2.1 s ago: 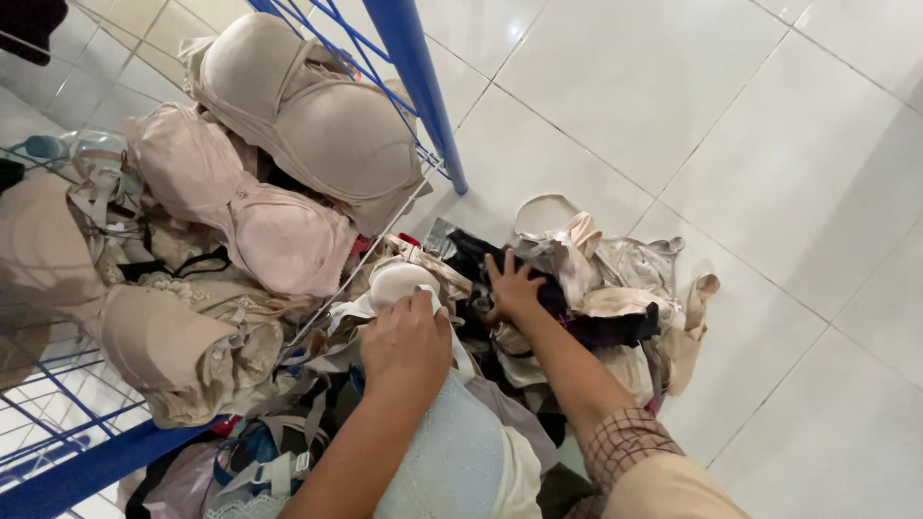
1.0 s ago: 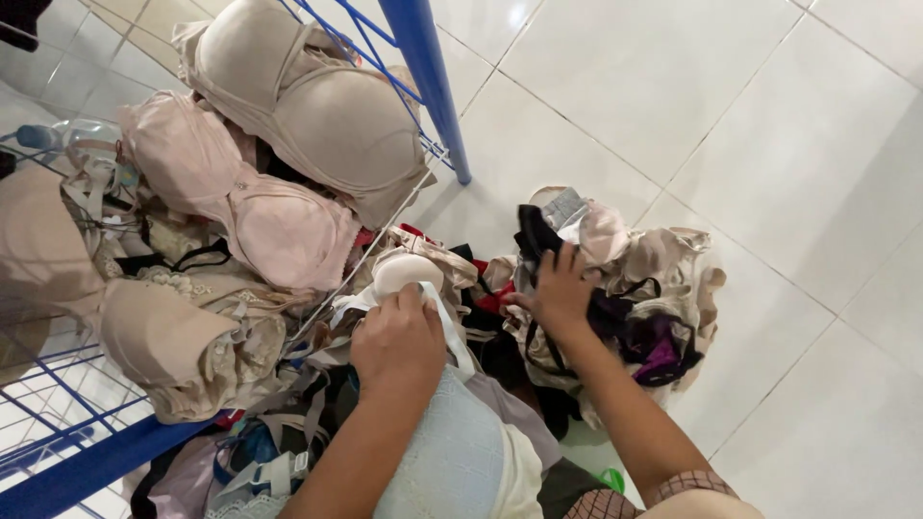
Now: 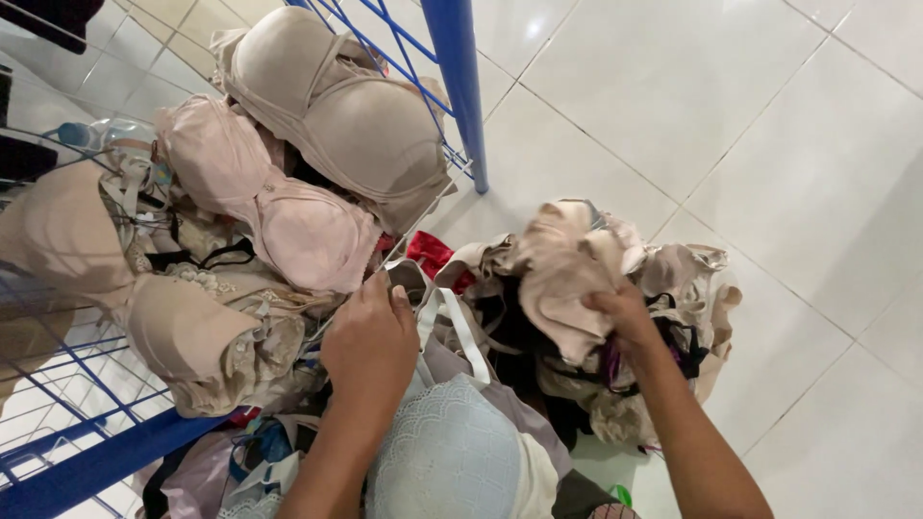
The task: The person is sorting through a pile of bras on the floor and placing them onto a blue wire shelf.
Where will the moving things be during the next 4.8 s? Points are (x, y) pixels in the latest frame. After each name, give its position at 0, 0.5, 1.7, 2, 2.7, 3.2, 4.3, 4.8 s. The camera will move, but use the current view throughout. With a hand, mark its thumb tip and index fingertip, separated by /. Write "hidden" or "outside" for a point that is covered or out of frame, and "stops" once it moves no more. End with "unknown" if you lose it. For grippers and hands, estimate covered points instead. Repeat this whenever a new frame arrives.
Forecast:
pale pink smooth bra: (570, 281) (652, 297) (621, 355) (692, 365) (675, 384) (653, 402) hidden hidden
beige ribbed bra: hidden (563, 254) (674, 265) (702, 254) stops
red bra: (430, 254) (430, 254) (599, 277) (647, 301) (628, 305) stops
left hand: (399, 290)/(384, 279) (432, 299)/(415, 286) (468, 304)/(446, 298) (476, 310)/(456, 293) (495, 308)/(478, 280) (495, 305)/(492, 285) (473, 495)/(396, 442) outside
right hand: (586, 300)/(587, 276) (602, 322)/(626, 280) (637, 322)/(629, 284) (671, 348)/(675, 320) (653, 372)/(673, 349) (597, 343)/(637, 314) outside/(877, 508) outside

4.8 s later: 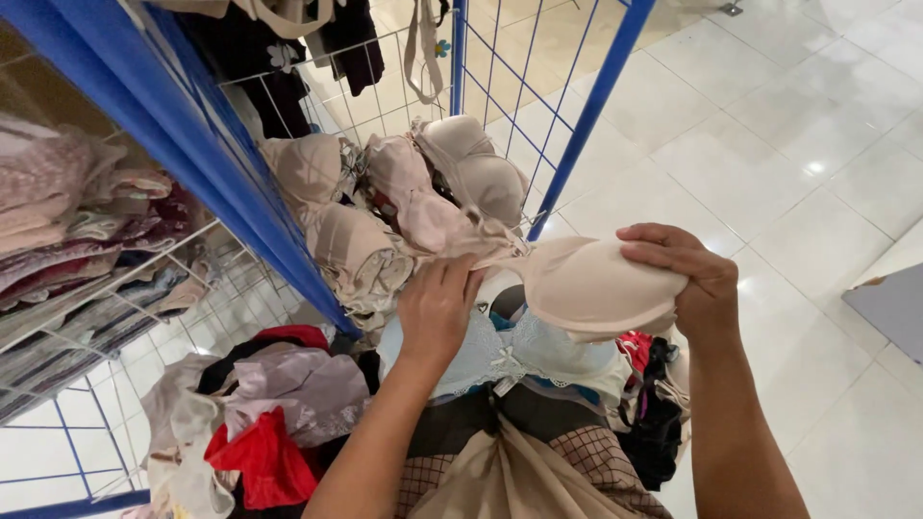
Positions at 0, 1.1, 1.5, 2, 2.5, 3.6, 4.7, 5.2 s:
pale pink smooth bra: (570, 281) (476, 311) (504, 282) (519, 307) (547, 316) (507, 310) (499, 356) (481, 353)
left hand: (485, 280)/(475, 264) (449, 364)/(445, 347) (425, 303)/(417, 294) (439, 291)/(435, 291) (502, 307)/(486, 258) (375, 344)/(386, 318) (453, 357)/(446, 306) (438, 314)/(434, 296)
right hand: (647, 261)/(631, 248) (505, 367)/(506, 313) (570, 248)/(573, 244) (581, 257)/(593, 260) (578, 294)/(591, 286) (622, 312)/(611, 295) (553, 361)/(555, 309) (547, 313)/(543, 290)

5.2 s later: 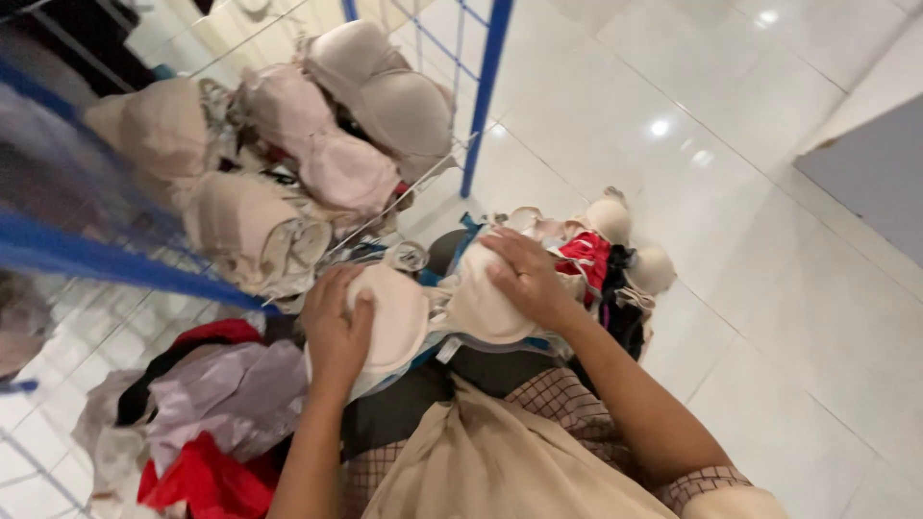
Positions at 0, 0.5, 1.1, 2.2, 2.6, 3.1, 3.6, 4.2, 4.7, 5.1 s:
pale pink smooth bra: (437, 306) (410, 323) (419, 315) stops
beige ribbed bra: (629, 245) (629, 245) (629, 245) (629, 245) (622, 242) (620, 245) (615, 243) (615, 252) (630, 267) (697, 303)
left hand: (363, 294)/(356, 272) (352, 297)/(343, 270) (582, 277)/(582, 249) (563, 296)/(555, 273) (550, 294)/(544, 261) (553, 289)/(548, 254) (564, 290)/(558, 256) (600, 311)/(602, 270) (623, 303)/(625, 309) (671, 334)/(670, 306)
right hand: (493, 268)/(486, 240) (595, 282)/(596, 275) (569, 289)/(574, 278) (610, 297)/(614, 292) (619, 295)/(624, 288) (609, 295)/(623, 293) (617, 294)/(618, 306) (618, 294)/(616, 296) (658, 359)/(649, 363) (844, 328)/(798, 339)

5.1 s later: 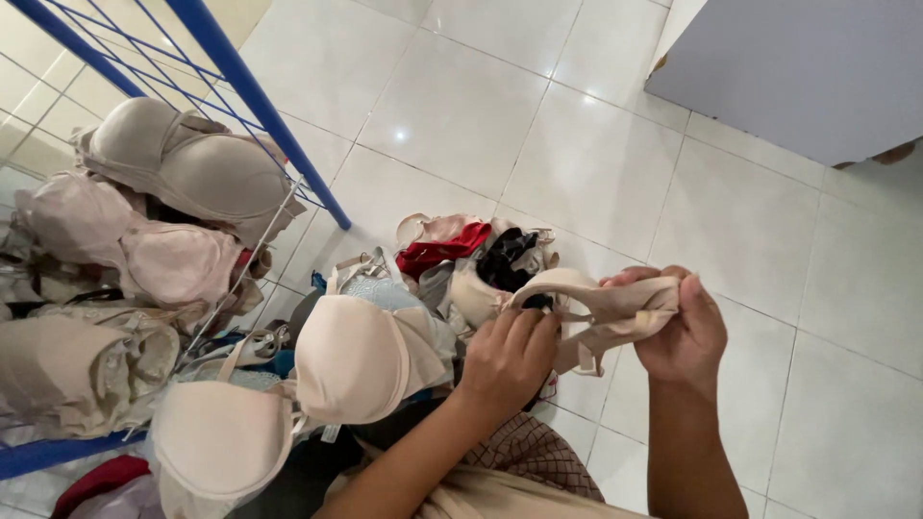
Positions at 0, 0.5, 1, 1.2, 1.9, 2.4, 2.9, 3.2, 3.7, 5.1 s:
beige ribbed bra: (555, 303) (545, 377) (160, 320) (227, 428) (288, 411) (241, 438) (287, 396) (287, 392) (276, 380) (164, 156)
stack of bras with light blue lace bra: (317, 368) (317, 368) (317, 368) (317, 368) (317, 368) (317, 368) (367, 369) (360, 365) (343, 360) (205, 196)
left hand: (554, 335)/(542, 307) (418, 291)/(402, 269) outside outside/(92, 516) outside/(188, 496) outside/(290, 484) (289, 418)/(317, 381) (275, 426)/(297, 391) (222, 443)/(264, 387) (69, 141)/(96, 145)
right hand: (697, 279)/(660, 306) (883, 364)/(815, 347) (471, 200)/(501, 210) (435, 286)/(448, 303) (436, 326)/(429, 300) (362, 397)/(355, 300) (273, 413)/(278, 356) (314, 358)/(315, 288) (355, 375)/(351, 309) (211, 170)/(246, 160)

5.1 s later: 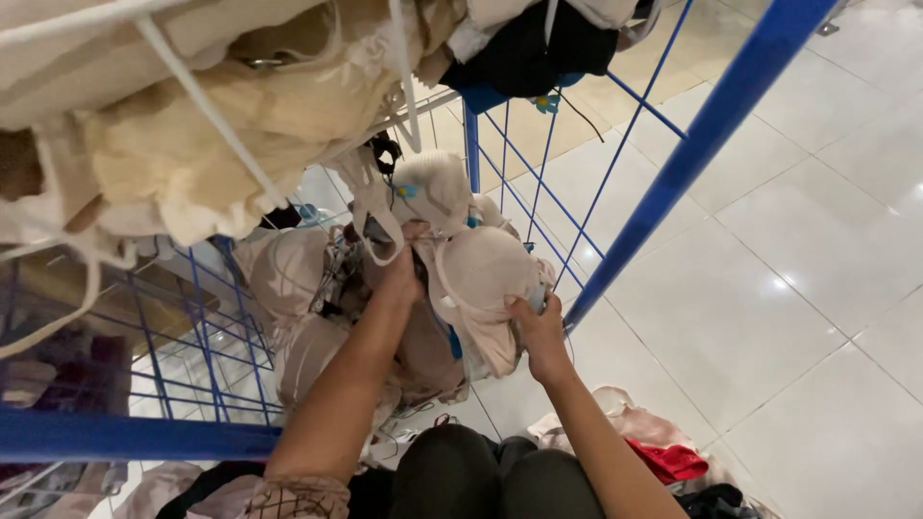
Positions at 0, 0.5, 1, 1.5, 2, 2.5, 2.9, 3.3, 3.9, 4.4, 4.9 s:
beige ribbed bra: (459, 245) (481, 239) (480, 248) (481, 256) (487, 252) (493, 235) (477, 240) stops
stack of bras with light blue lace bra: (454, 274) (472, 262) (468, 266) (475, 273) (480, 273) (482, 263) (479, 285) stops
plain black bra: outside outside outside outside outside outside outside outside outside (747, 518) (724, 518)
left hand: (421, 222)/(429, 225) (459, 221)/(465, 220) (489, 214)/(472, 164) (492, 212)/(474, 175) (536, 274)/(514, 231) (607, 345)/(590, 307) outside outside outside outside outside
right hand: (512, 298)/(531, 289) (519, 291)/(533, 301) (517, 296)/(541, 302) (515, 300)/(542, 310) (534, 316)/(560, 299) (650, 500)/(658, 482) outside outside outside outside outside

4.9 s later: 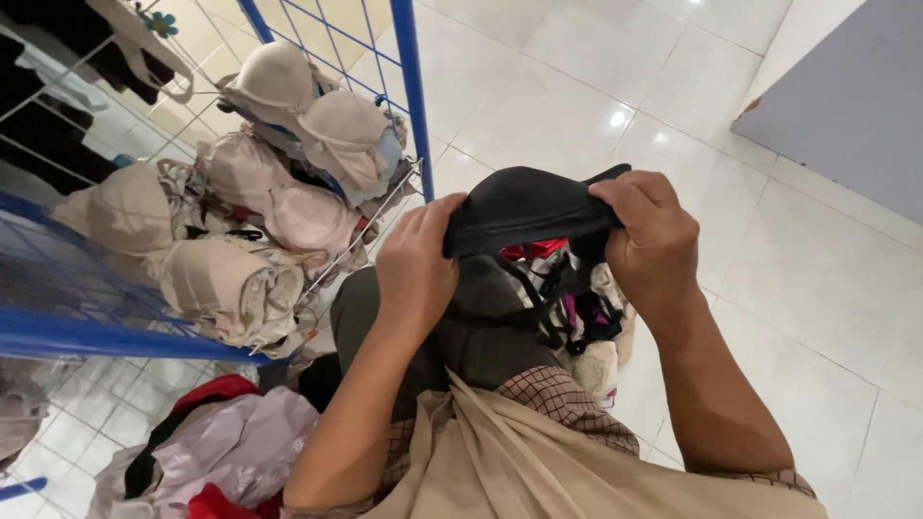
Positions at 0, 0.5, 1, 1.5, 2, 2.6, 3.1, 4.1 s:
plain black bra: (531, 213) (439, 265) (427, 311) (426, 325) (412, 325) (390, 329) stops
black and purple bra: (580, 314) (580, 314) (580, 314) (580, 314) (580, 314) (582, 306) (584, 293) (628, 284)
left hand: (447, 242)/(458, 194) (276, 310)/(304, 263) (332, 403)/(344, 344) (334, 418)/(331, 374) (320, 327)/(317, 335) (579, 267)/(586, 247) (566, 314)/(573, 283) (589, 280)/(590, 269)
right hand: (625, 200)/(599, 182) (569, 206)/(541, 199) (539, 308)/(506, 276) (531, 322)/(514, 281) (484, 263)/(488, 263) (589, 290)/(591, 292) (572, 310)/(574, 301) (664, 275)/(678, 275)

